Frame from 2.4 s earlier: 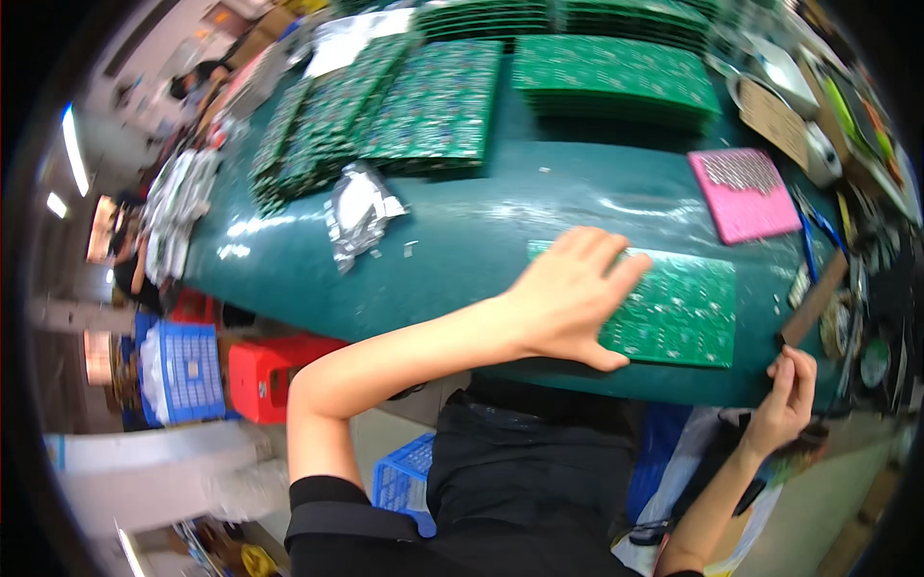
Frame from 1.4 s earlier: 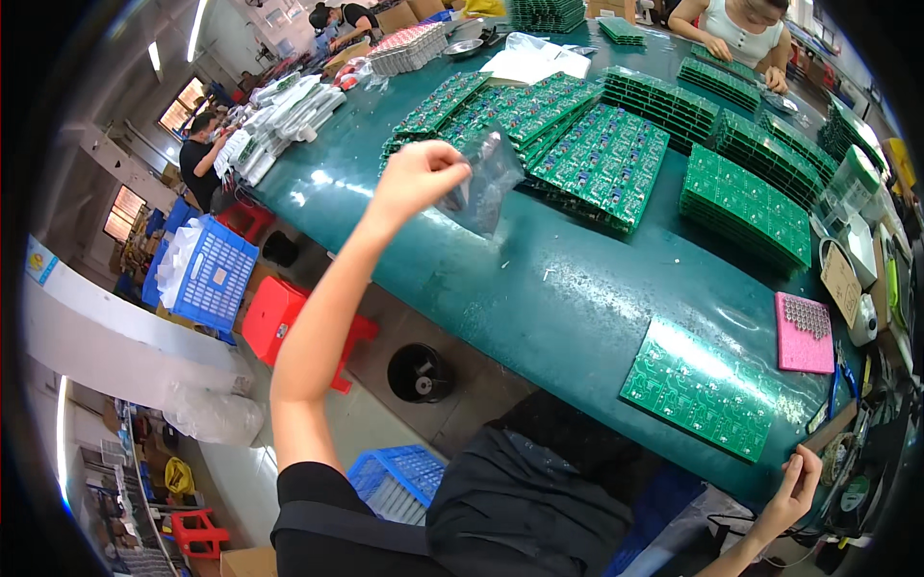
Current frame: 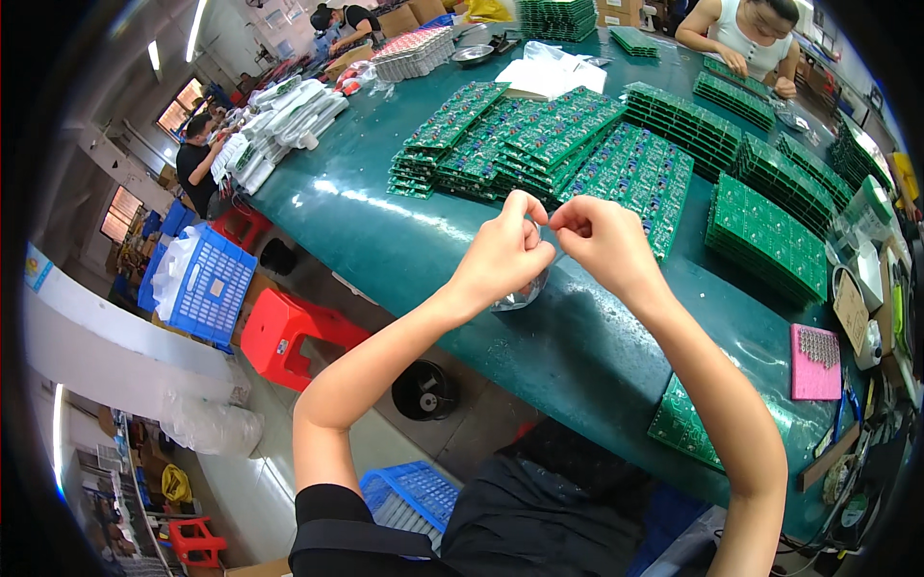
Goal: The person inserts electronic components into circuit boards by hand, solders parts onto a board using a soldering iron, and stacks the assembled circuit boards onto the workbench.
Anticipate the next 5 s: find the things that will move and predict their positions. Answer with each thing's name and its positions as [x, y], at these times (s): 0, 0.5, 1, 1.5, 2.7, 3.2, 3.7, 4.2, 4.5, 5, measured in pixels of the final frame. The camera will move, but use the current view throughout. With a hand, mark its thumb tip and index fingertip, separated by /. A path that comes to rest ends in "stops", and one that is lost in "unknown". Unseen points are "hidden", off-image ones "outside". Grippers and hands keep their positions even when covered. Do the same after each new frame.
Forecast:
small translucent plastic bag: [521, 286] [440, 219] [435, 258] [449, 261] [407, 78] [425, 55] [463, 36] hidden hidden hidden
left hand: [543, 247]/[538, 221] [424, 204]/[420, 186] [435, 227]/[432, 210] [456, 226]/[453, 209] [384, 70]/[374, 70] [416, 48]/[405, 44] [468, 53]/[468, 41] [510, 67]/[510, 57] [517, 73]/[509, 56] [490, 66]/[479, 47]
right hand: [564, 230]/[558, 220] [533, 309]/[529, 293] [488, 238]/[487, 229] [467, 222]/[461, 215] [670, 337]/[615, 258] [617, 343]/[603, 321] [610, 367]/[608, 345] [610, 334]/[590, 300] [651, 195]/[614, 124] [698, 210]/[720, 69]

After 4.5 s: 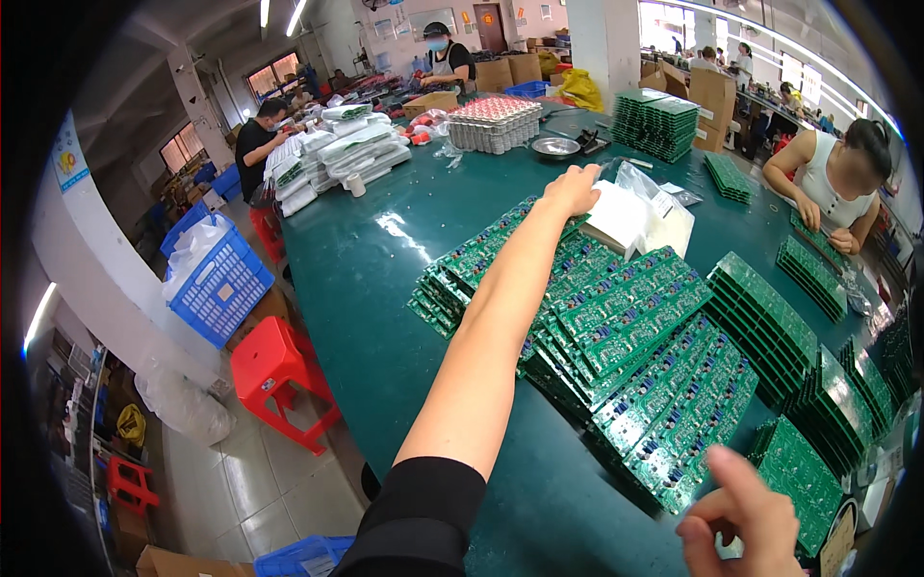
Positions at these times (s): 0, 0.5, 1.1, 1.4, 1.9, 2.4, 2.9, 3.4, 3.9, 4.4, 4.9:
left hand: [599, 194]/[595, 167] [571, 176]/[565, 147] [458, 206]/[447, 182] [455, 260]/[440, 219] [501, 368]/[517, 313] [504, 360]/[521, 303] [511, 336]/[530, 280] [527, 386]/[551, 340] outside/[580, 541] [563, 532]/[594, 489] [610, 543]/[629, 496]
right hand: [693, 518]/[705, 447] [724, 576]/[863, 510] outside outside outside outside outside outside unknown

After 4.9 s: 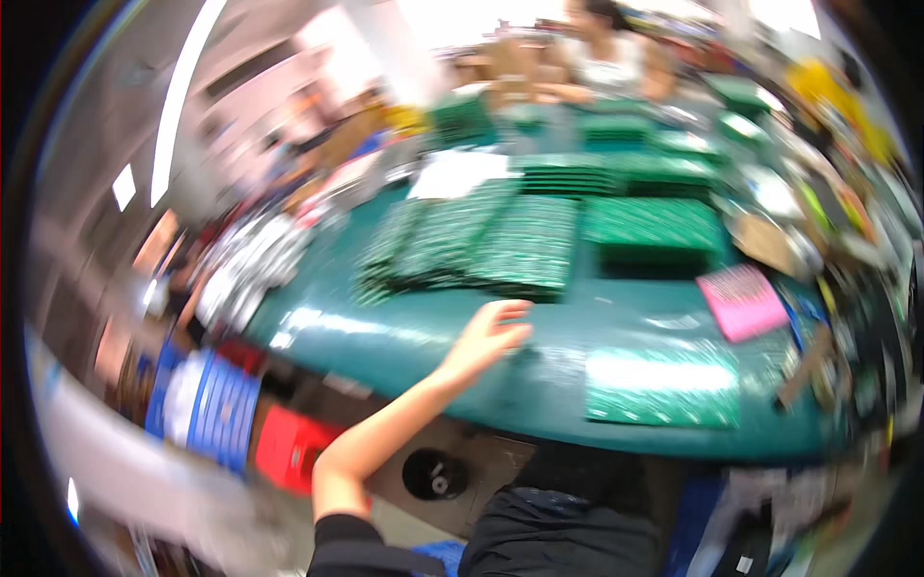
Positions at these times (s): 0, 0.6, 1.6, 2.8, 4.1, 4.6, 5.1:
red foam pad with cardboard backing: hidden hidden [644, 404] [564, 353] [598, 368] [656, 384] [662, 393]
pink foam holder with components: [742, 301] [742, 301] [742, 301] [785, 226] [778, 220] stops
left hand: [525, 328]/[522, 304] [524, 321]/[524, 291] [586, 390]/[579, 360] [469, 353]/[475, 326] [517, 361]/[519, 336] [583, 364]/[580, 344] [591, 375]/[582, 359]
right hand: [754, 422]/[786, 398] [825, 447]/[848, 405] [746, 374]/[759, 347] [810, 233]/[807, 234] [808, 222]/[807, 218] [745, 394]/[759, 366] [737, 391]/[750, 382]

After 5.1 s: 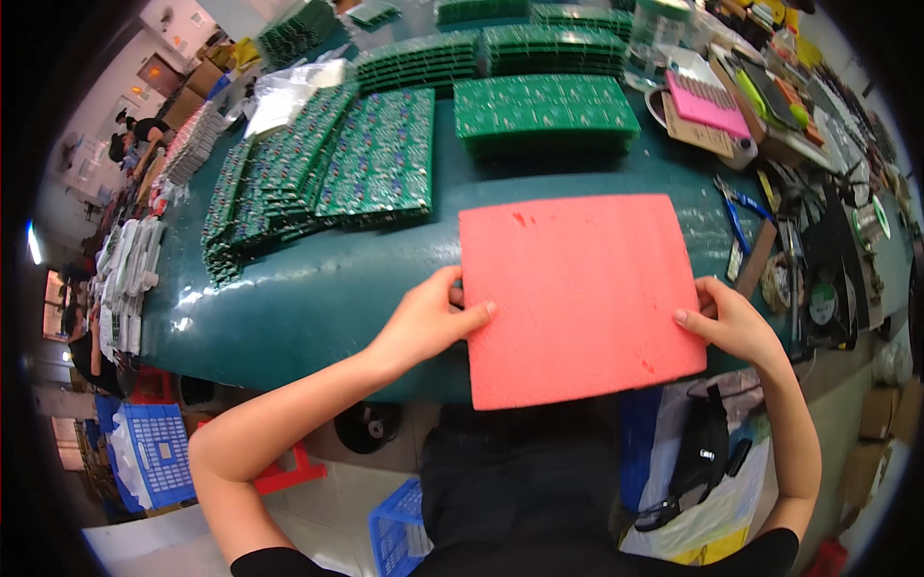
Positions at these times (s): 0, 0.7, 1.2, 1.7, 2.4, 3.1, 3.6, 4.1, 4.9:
green circuit board panel: hidden hidden [574, 330] [564, 327] [540, 331] stops
red foam pad with cardboard backing: [580, 299] [581, 253] [565, 351] [556, 351] [527, 352] stops
soldering iron: hidden hidden hidden hidden hidden hidden [561, 339] [551, 346] [655, 329]
solder wire: hidden hidden hidden hidden hidden hidden [368, 367] [329, 330] hidden
left hand: [493, 306]/[477, 282] [482, 300]/[487, 256] [484, 361]/[483, 349] [441, 352]/[473, 351] [257, 409]/[249, 404] [251, 390]/[254, 396] [350, 369]/[359, 364] [125, 244]/[131, 232] [361, 348]/[346, 345]
right hand: [679, 307]/[689, 292] [689, 294]/[678, 242] [678, 336]/[683, 331] [667, 340]/[662, 329] [810, 326]/[805, 305] unknown

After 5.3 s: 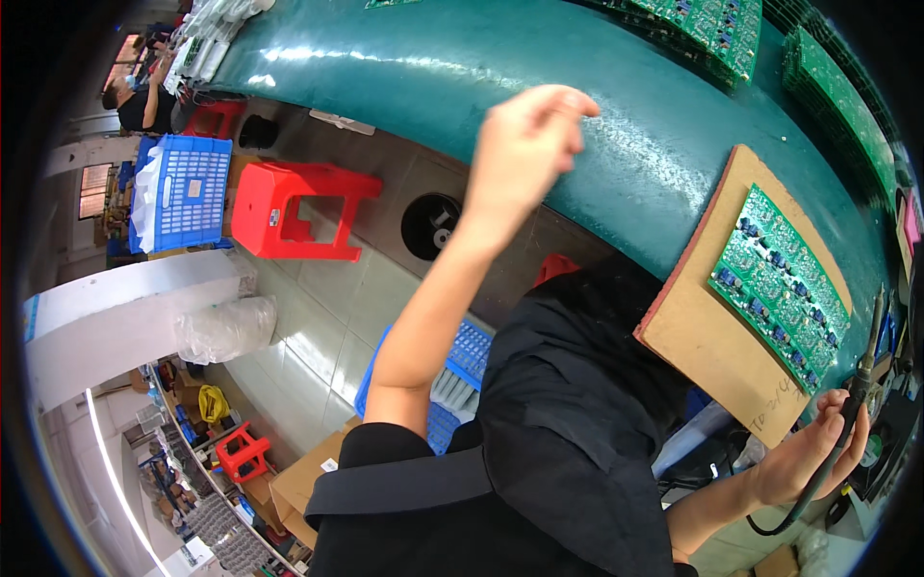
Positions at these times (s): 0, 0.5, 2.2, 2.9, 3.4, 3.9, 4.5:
soldering iron: [859, 389] [891, 392] hidden [889, 354] [869, 459] [829, 334] [792, 303]
solder wire: hidden hidden hidden hidden [703, 208] [780, 345] [743, 180]
left hand: [566, 93]/[576, 105] [257, 131]/[286, 116] [319, 260]/[317, 266] [82, 323]/[81, 331] [670, 213]/[648, 251] [766, 340]/[746, 346] [736, 177]/[729, 164]
right hand: [837, 426]/[860, 404] [871, 434]/[888, 407] unknown

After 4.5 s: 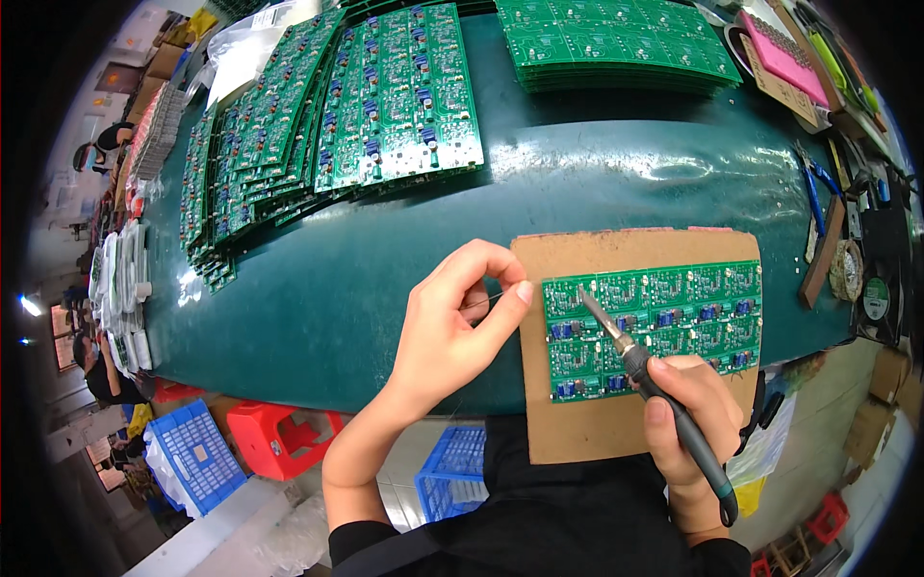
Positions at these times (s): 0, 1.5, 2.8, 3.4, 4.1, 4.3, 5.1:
green circuit board panel: [654, 330] [654, 330] [654, 330] [654, 330] [654, 330] [654, 330] [690, 219]
red foam pad with cardboard backing: [638, 346] [638, 346] [638, 346] [638, 346] [638, 346] [638, 346] [676, 242]
soldering iron: [642, 369] [617, 359] [846, 324] [890, 427] [841, 289] [847, 288] hidden
solder wire: [531, 284] [532, 307] hidden hidden [391, 409] [441, 358] hidden
left hand: [521, 289]/[508, 283] [528, 307]/[526, 302] [295, 283]/[269, 259] [277, 273]/[274, 268] [346, 350]/[354, 338] [424, 346]/[430, 331] [568, 230]/[561, 211]
right hand: [643, 396]/[654, 358] [622, 386]/[627, 354] [846, 320]/[855, 327] [869, 447]/[883, 420] [849, 313]/[848, 289] [843, 331]/[840, 302] [788, 247]/[780, 219]

